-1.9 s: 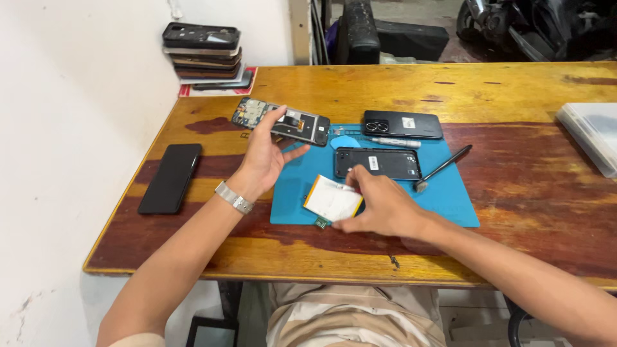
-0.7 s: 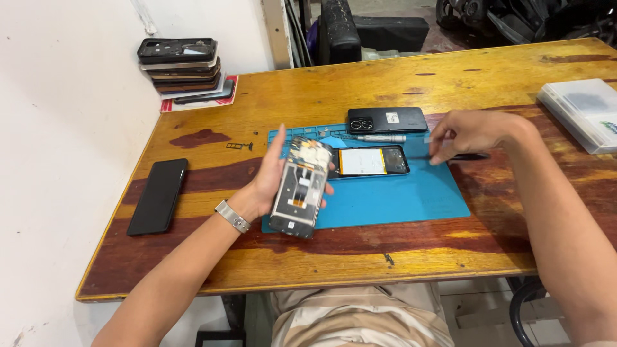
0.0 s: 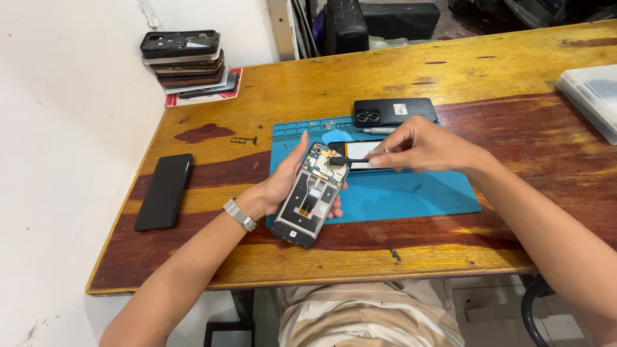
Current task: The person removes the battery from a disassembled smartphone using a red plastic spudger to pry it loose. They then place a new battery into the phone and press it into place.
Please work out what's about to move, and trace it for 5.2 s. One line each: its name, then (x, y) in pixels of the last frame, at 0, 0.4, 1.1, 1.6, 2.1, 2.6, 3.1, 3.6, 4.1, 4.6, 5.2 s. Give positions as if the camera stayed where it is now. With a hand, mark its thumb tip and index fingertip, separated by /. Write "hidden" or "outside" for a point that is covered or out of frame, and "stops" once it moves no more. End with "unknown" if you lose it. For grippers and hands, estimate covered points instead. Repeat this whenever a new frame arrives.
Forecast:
opened smartphone with exposed circuit board: (311, 196) (311, 197) (309, 198) (311, 198) (310, 200) (309, 199) (308, 199) (311, 196) (317, 183) (319, 182) (323, 196)
black cleaning brush: (368, 159) (366, 163) (348, 179) (334, 195) (342, 181) (341, 177) (339, 177) (372, 175) (373, 169) stops
red and silver pry tool: hidden hidden hidden hidden hidden hidden hidden hidden (381, 132) (368, 154) (366, 143)
left hand: (303, 132)/(346, 176) (306, 138)/(346, 182) (302, 137)/(342, 178) (304, 135)/(343, 181) (302, 140)/(343, 178) (303, 138)/(344, 181) (301, 138)/(343, 179) (300, 136)/(342, 176) (324, 160)/(342, 156) (331, 183)/(340, 155) (335, 200)/(349, 178)
right hand: (373, 164)/(369, 161) (368, 166)/(388, 173) (342, 191)/(360, 192) (340, 200)/(355, 199) (349, 186)/(373, 190) (350, 178)/(371, 182) (348, 179)/(368, 186) (377, 178)/(402, 174) (377, 141)/(382, 138) (362, 139)/(352, 153) (367, 129)/(361, 144)

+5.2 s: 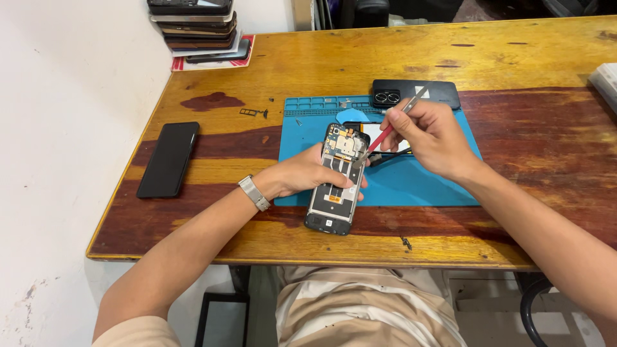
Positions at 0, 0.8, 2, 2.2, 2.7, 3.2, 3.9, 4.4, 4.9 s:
right hand: (393, 113)/(384, 129) (387, 114)/(381, 134) (394, 110)/(384, 130) (387, 117)/(379, 138) (385, 118)/(378, 139) (383, 122)/(375, 142) (383, 121)/(377, 139) (384, 122)/(376, 139) (380, 125)/(373, 145)

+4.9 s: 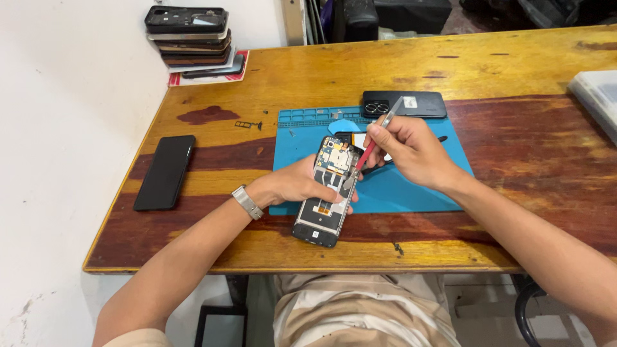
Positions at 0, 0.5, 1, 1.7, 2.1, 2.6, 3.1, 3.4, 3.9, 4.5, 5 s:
opened smartphone with exposed circuit board: (328, 192) (326, 192) (323, 195) (323, 196) (325, 191) (326, 185) (327, 173) stops
red and silver pry tool: (373, 143) (372, 147) (368, 152) (369, 147) (372, 145) (371, 147) (368, 150) (366, 148) (367, 145) (364, 155) (365, 153)
left hand: (343, 200)/(358, 178) (342, 202)/(356, 174) (340, 203)/(354, 176) (340, 200)/(352, 180) (344, 180)/(353, 178) (344, 175)/(352, 171) (344, 166)/(352, 154) (340, 167)/(348, 158) stops
right hand: (371, 132)/(365, 152) (372, 136)/(364, 154) (369, 139)/(364, 156) (370, 135)/(363, 154) (370, 135)/(362, 153) (372, 134)/(364, 153) (361, 157)/(357, 158) (360, 154)/(353, 158) (361, 148)/(355, 153) (360, 159)/(353, 162) (359, 155)/(352, 159)

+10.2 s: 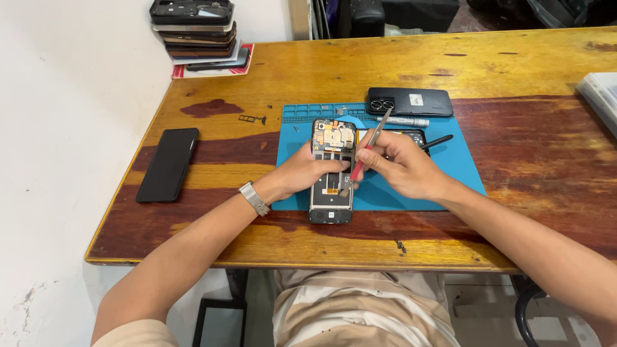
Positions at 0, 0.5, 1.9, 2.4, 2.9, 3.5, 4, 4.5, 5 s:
opened smartphone with exposed circuit board: (333, 172) (334, 172) (334, 171) (332, 168) (332, 167) (333, 168) (334, 164) (326, 144) (321, 140)
red and silver pry tool: (366, 151) (369, 151) (361, 159) (359, 153) (354, 153) (363, 156) (390, 166) (370, 182) (310, 330)
left hand: (348, 164)/(356, 159) (346, 164)/(356, 159) (344, 165)/(353, 156) (343, 162)/(349, 159) (344, 157)/(349, 150) (346, 151)/(354, 147) (309, 110)/(354, 133) (279, 101)/(341, 110) (271, 101)/(335, 107)
right hand: (361, 155)/(356, 163) (363, 153)/(359, 160) (344, 187)/(338, 183) (342, 177)/(339, 178) (339, 178)/(337, 176) (343, 180)/(336, 179) (368, 153)/(355, 171) (332, 201)/(332, 188) (344, 336)/(318, 313)

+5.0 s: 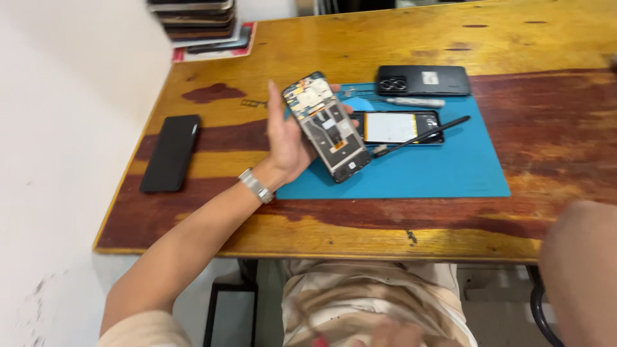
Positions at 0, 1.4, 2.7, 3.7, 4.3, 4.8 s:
opened smartphone with exposed circuit board: (326, 127) (332, 122) (352, 168) (367, 169) stops
white battery with yellow edges: (390, 127) (390, 127) (403, 117) (398, 113) stops
black cleaning brush: (421, 136) (421, 136) (425, 118) (414, 115) stops
red and silver pry tool: (313, 333) (374, 104) (432, 100) (425, 110) (408, 129) (401, 154)
black phone back housing: (397, 128) (397, 128) (407, 119) (403, 115) stops
left hand: (270, 86)/(341, 90) (286, 87)/(340, 82) (338, 198)/(320, 140) (358, 200)/(358, 139) (363, 192)/(377, 158) (365, 192)/(370, 159)
right hand: (349, 339)/(322, 315) (357, 111)/(357, 115) (411, 107)/(403, 90) (417, 111)/(413, 121) (394, 135)/(401, 136) (397, 161)/(389, 152)

